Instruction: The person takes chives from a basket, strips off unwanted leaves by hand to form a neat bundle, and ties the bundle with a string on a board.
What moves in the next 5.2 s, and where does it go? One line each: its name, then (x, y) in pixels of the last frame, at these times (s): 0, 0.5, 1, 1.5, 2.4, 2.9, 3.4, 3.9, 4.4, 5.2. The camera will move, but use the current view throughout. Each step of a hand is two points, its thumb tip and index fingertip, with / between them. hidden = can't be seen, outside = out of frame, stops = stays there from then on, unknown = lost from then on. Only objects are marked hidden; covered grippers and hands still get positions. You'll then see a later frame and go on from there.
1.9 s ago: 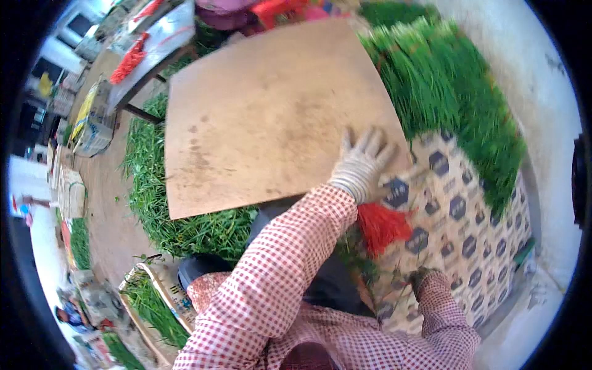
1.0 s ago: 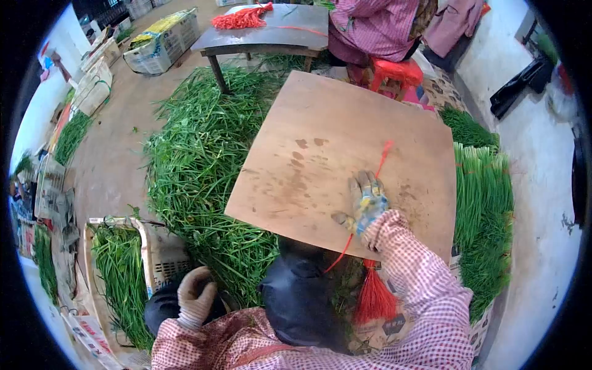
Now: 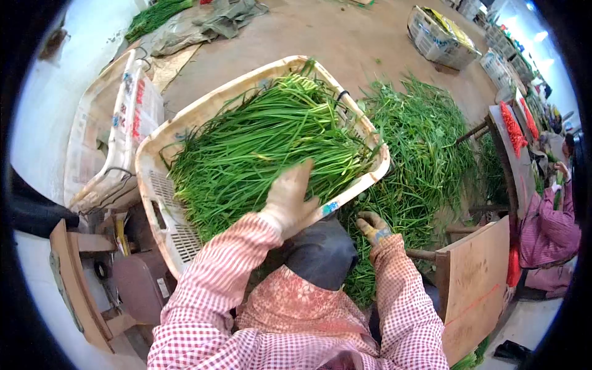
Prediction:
bunch of green chives: (301, 176) (308, 166) (313, 156) (305, 158) (308, 154) (308, 163) (316, 174) (309, 191) (339, 184) (488, 243)
left hand: (315, 198)/(308, 162) (316, 191)/(310, 154) (312, 193)/(309, 152) (300, 174)/(287, 138) (296, 183)/(292, 143) (317, 176)/(314, 132) (322, 194)/(315, 167) (348, 146)/(356, 136) (305, 188)/(321, 182) (352, 191)/(358, 175)
right hand: (358, 221)/(360, 214) (349, 246)/(347, 236) (352, 233)/(350, 222) (370, 217)/(367, 211) (356, 144)/(337, 141) (332, 156)/(337, 135) (318, 184)/(344, 146) (317, 186)/(321, 176) (350, 178)/(352, 166) (517, 227)/(523, 221)

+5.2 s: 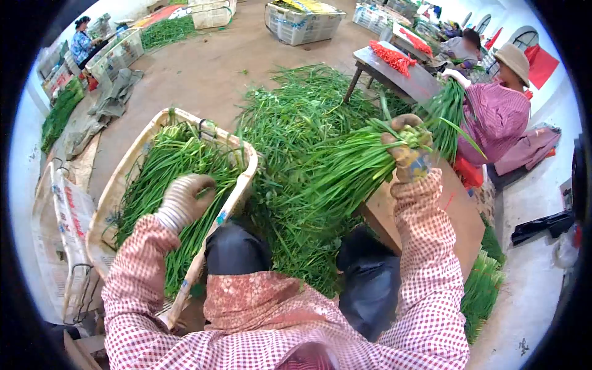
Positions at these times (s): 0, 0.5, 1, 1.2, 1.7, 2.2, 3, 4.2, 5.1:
bunch of green chives: (352, 168) (290, 258) (283, 224) (318, 208) (493, 133) (470, 143) (368, 140) (287, 282) (283, 276)
left hand: (213, 197)/(212, 182) (223, 244)/(275, 222) (233, 225)/(270, 197) (290, 222)/(318, 199) (472, 201)/(478, 161) (461, 194)/(464, 173) (295, 249)/(294, 252) (274, 342)/(278, 308) (284, 334)/(282, 305)
right hand: (385, 133)/(393, 123) (274, 349)/(258, 353) outside (414, 228)/(400, 195) (484, 177)/(474, 139) (463, 169)/(455, 147) (331, 216)/(325, 169) (362, 252)/(357, 237) (306, 276)/(315, 239)

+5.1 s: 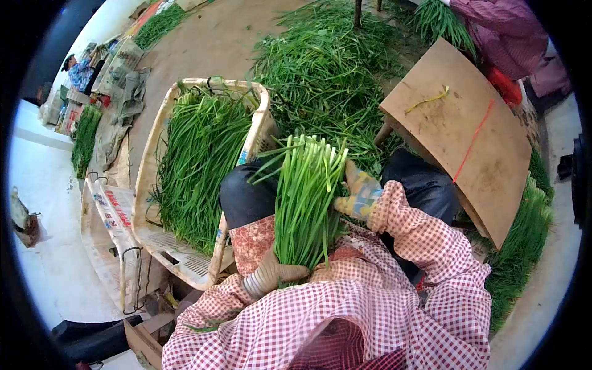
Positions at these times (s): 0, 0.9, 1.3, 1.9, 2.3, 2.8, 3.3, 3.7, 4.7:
bunch of green chives: (305, 203) (315, 206) (326, 213) (340, 221) (335, 218) (317, 214) (302, 210) (302, 211) (303, 216)
broad-leaved weed sprig: hidden (352, 195) (311, 153) (305, 196) (310, 113) (325, 133) (349, 170) (384, 118) (378, 69)
left hand: (310, 271)/(309, 238) (320, 256)/(328, 234) (321, 248)/(332, 235) (313, 236)/(330, 230) (306, 252)/(318, 239) (296, 293)/(307, 250) (296, 280)/(301, 246) (288, 277)/(297, 248) (286, 275)/(294, 250)
right hand: (332, 202)/(338, 159) (337, 146)/(340, 134) (323, 168)/(326, 150) (329, 194)/(321, 188) (320, 124)/(319, 123) (319, 155)/(320, 152) (349, 195)/(351, 168) (380, 136)/(374, 126) (353, 98)/(351, 92)

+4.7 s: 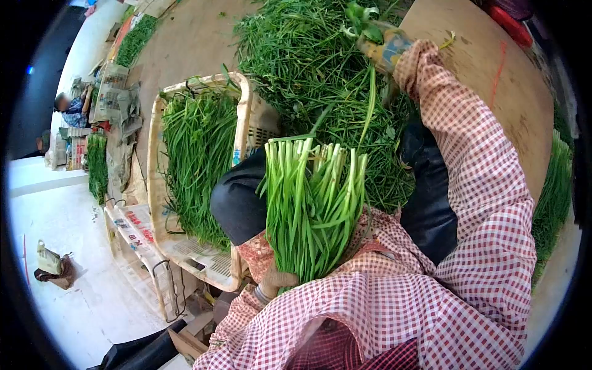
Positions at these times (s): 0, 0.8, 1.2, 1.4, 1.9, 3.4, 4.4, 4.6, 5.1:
bunch of green chives: (310, 211) (324, 204) (328, 204) (331, 204) (331, 216) (292, 222) (301, 211) (304, 205) (308, 201)
broad-leaved weed sprig: (363, 23) (321, 86) (303, 117) (288, 115) (278, 158) hidden hidden hidden hidden
left hand: (298, 279)/(305, 248) (315, 268)/(312, 237) (320, 266)/(314, 232) (322, 267)/(316, 229) (322, 267)/(316, 225) (278, 278)/(299, 252) (283, 259)/(292, 260) (280, 262)/(290, 258) (283, 262)/(295, 244)
right hand: (339, 65)/(338, 58) (310, 112)/(312, 104) (310, 130)/(311, 125) (297, 124)/(288, 115) (280, 166)/(275, 160) (307, 231)/(306, 193) (319, 148)/(320, 140) (335, 57)/(330, 45) (302, 135)/(299, 133)

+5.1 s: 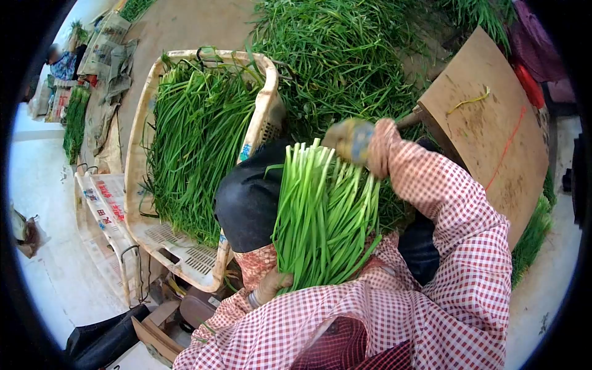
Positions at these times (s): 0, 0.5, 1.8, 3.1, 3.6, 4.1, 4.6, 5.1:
bunch of green chives: (322, 217) (331, 223) (326, 226) (345, 246) (339, 243) (328, 244) (331, 237) (327, 232)
left hand: (291, 279)/(300, 259) (303, 285)/(312, 250) (294, 297)/(283, 259) (326, 294)/(327, 248) (320, 294)/(315, 246) (312, 285)/(310, 245) (302, 272)/(319, 244) (301, 263)/(316, 241)
right hand: (330, 148)/(325, 143) (338, 186)/(326, 162) (407, 138)/(340, 149) (438, 129)/(422, 110) (459, 195)/(437, 174) (378, 234)/(374, 218) (385, 210)/(377, 185) (343, 214)/(339, 190)

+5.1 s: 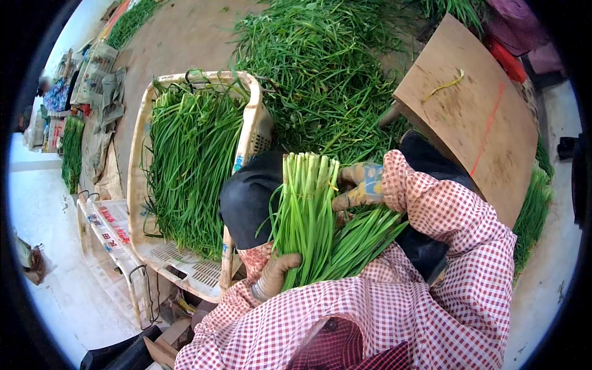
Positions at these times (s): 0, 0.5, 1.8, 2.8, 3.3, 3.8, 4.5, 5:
bunch of green chives: (321, 227) (324, 221) (333, 219) (340, 216) (340, 218) (336, 224) (350, 246) (375, 247)
left hand: (298, 258)/(312, 237) (300, 252)/(313, 234) (319, 255)/(312, 223) (325, 254)/(314, 227) (325, 256)/(308, 221) (310, 267)/(307, 231) (305, 272)/(291, 221) (373, 230)/(381, 209)
right hand: (333, 206)/(328, 187) (338, 156)/(333, 137) (362, 133)/(360, 135) (326, 118)/(328, 111) (302, 140)/(301, 138) (402, 216)/(393, 217) (393, 143)/(356, 150) (395, 154)/(358, 156)

